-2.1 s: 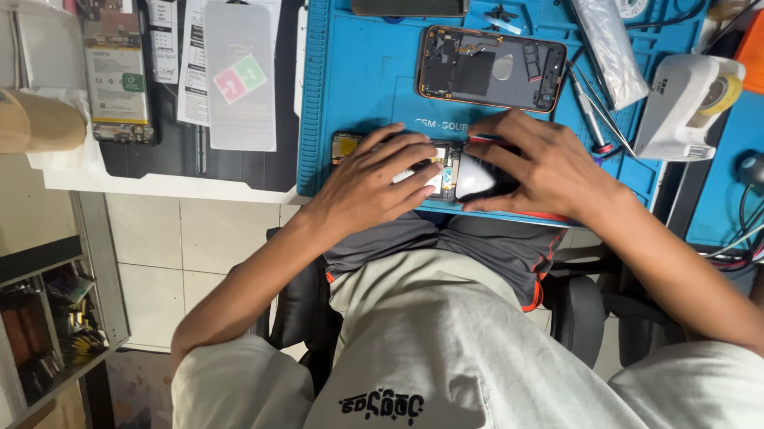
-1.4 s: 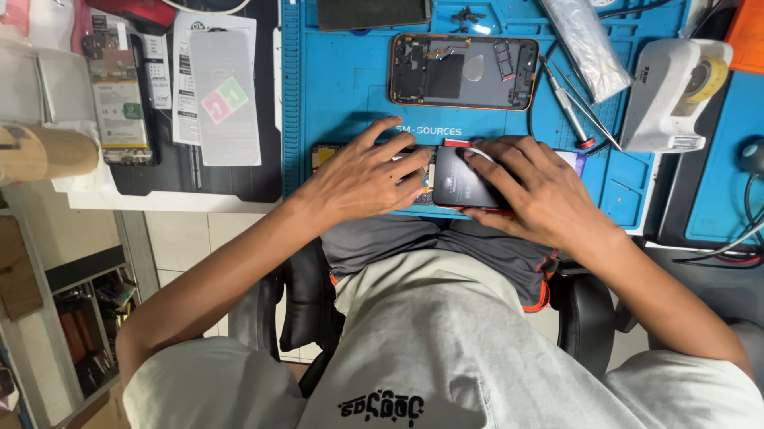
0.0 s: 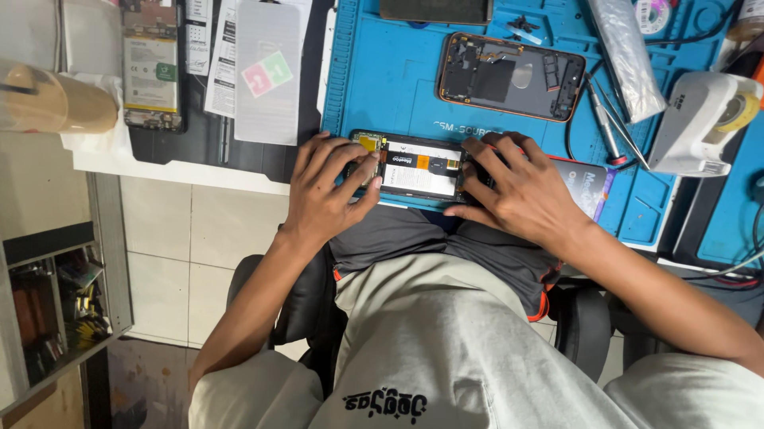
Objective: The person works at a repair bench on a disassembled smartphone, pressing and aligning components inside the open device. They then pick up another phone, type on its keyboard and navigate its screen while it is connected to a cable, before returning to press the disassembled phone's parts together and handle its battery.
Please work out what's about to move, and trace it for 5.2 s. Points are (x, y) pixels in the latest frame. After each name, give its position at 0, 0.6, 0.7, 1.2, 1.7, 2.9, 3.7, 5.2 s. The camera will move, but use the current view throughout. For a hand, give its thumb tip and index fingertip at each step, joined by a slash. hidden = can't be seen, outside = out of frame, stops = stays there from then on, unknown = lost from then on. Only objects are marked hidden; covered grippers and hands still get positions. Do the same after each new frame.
left hand: (373, 175)/(374, 158) (389, 173)/(378, 156) (390, 172)/(378, 156) (386, 170)/(377, 154) (384, 173)/(377, 151) (385, 175)/(375, 152) (388, 173)/(374, 153) (384, 169)/(377, 145)
right hand: (450, 213)/(475, 178) (464, 208)/(478, 166) (463, 207)/(476, 166) (465, 204)/(475, 168) (465, 204)/(472, 167) (465, 213)/(477, 171) (463, 205)/(479, 167) (507, 171)/(513, 138)

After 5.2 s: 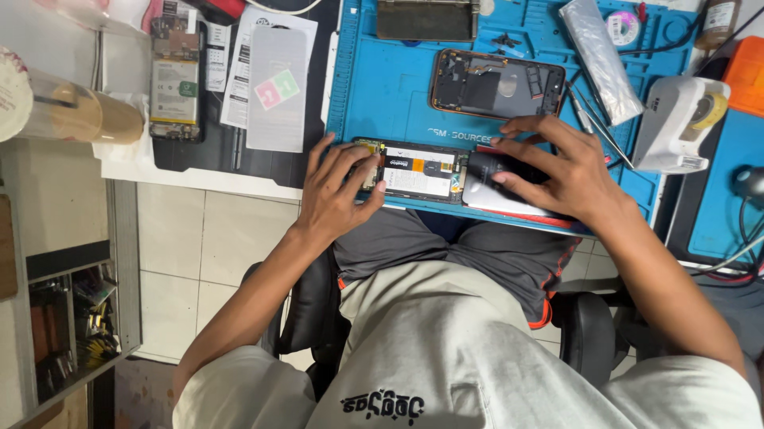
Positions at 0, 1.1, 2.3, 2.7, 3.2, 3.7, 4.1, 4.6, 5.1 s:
right hand: (496, 177)/(499, 145) (519, 191)/(521, 174) (518, 191)/(521, 176) (516, 198)/(519, 183) (433, 244)/(429, 226) (406, 230)/(403, 202) stops

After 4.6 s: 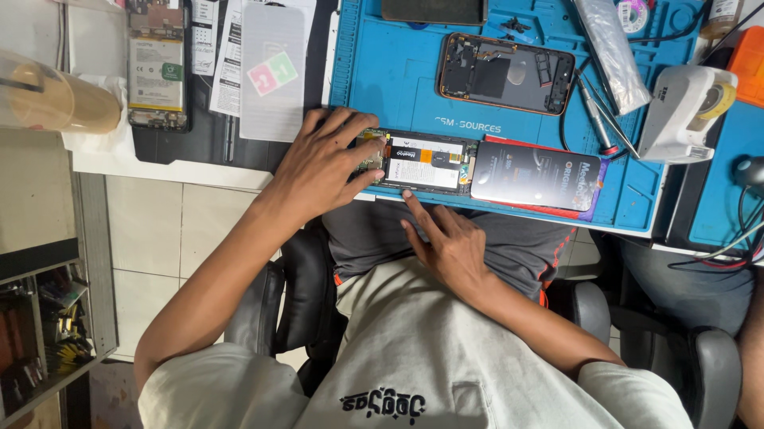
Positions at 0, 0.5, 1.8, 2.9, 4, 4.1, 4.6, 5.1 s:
right hand: (407, 223)/(407, 190) (405, 225)/(407, 189) (399, 230)/(406, 191) (391, 233)/(406, 191) (380, 245)/(406, 188) stops

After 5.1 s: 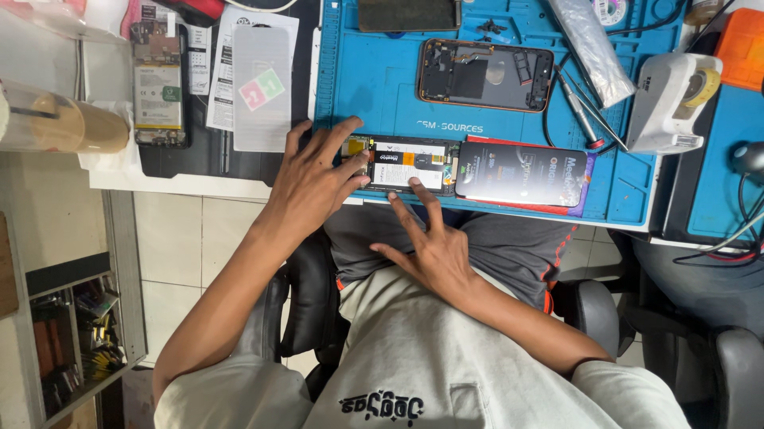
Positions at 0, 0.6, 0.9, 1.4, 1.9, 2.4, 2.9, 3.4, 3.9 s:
left hand: (364, 182)/(363, 158) (365, 181)/(363, 146) (366, 179)/(362, 146) (368, 182)/(359, 121) (412, 232)/(415, 187) (476, 285)/(480, 282) (511, 307)/(524, 339) (436, 232)/(451, 239) (445, 226)/(451, 223)
right hand: (375, 247)/(396, 194) (412, 274)/(409, 256) (498, 335)/(503, 330) (511, 332)/(503, 317) (544, 185)/(549, 176) (494, 83)/(495, 62) (494, 92)/(506, 74) (680, 3)/(662, 5) (665, 9)/outside

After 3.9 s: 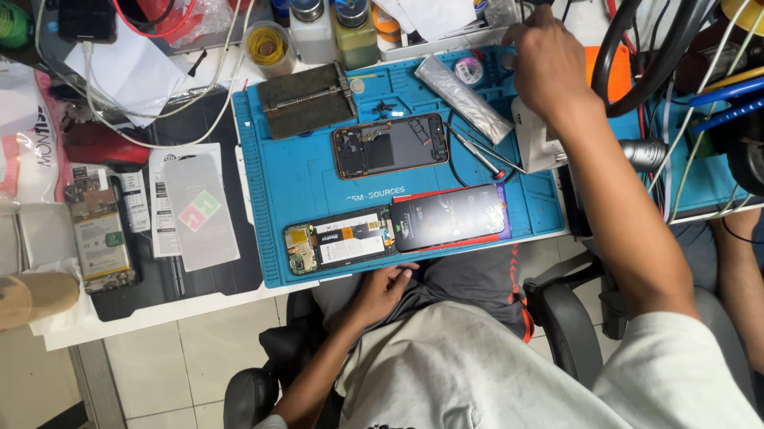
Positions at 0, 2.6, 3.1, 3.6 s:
left hand: (409, 274)/(414, 268) (359, 246)/(348, 227) (385, 297)/(372, 236) (419, 260)/(417, 178)
right hand: (514, 58)/(504, 43) outside (467, 221)/(475, 165) (465, 250)/(466, 175)

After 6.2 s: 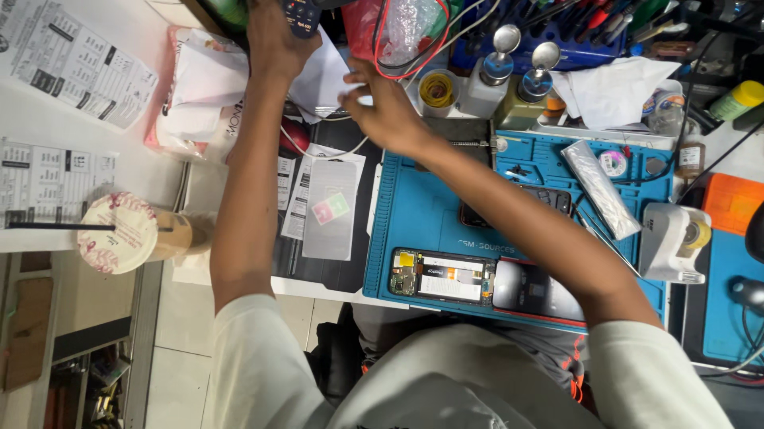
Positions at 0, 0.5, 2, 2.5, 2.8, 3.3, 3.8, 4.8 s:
black smartphone with working display: (301, 12) (254, 63) (278, 100) (271, 100) (269, 103) (276, 101) stops
white charging cable: (325, 156) (329, 203) (335, 210) stops
left hand: (325, 25)/outside (312, 109)/(253, 60) (281, 96)/(258, 47) (284, 89)/(261, 48) (280, 91)/(259, 51) (288, 97)/(264, 55) (286, 98)/(260, 54) (286, 99)/(258, 52)
right hand: (334, 100)/(346, 57) (299, 103)/(289, 39) (288, 77)/(296, 25) (288, 79)/(293, 27) (287, 96)/(294, 29) (295, 68)/(302, 40) (300, 66)/(305, 56) (298, 102)/(302, 46)

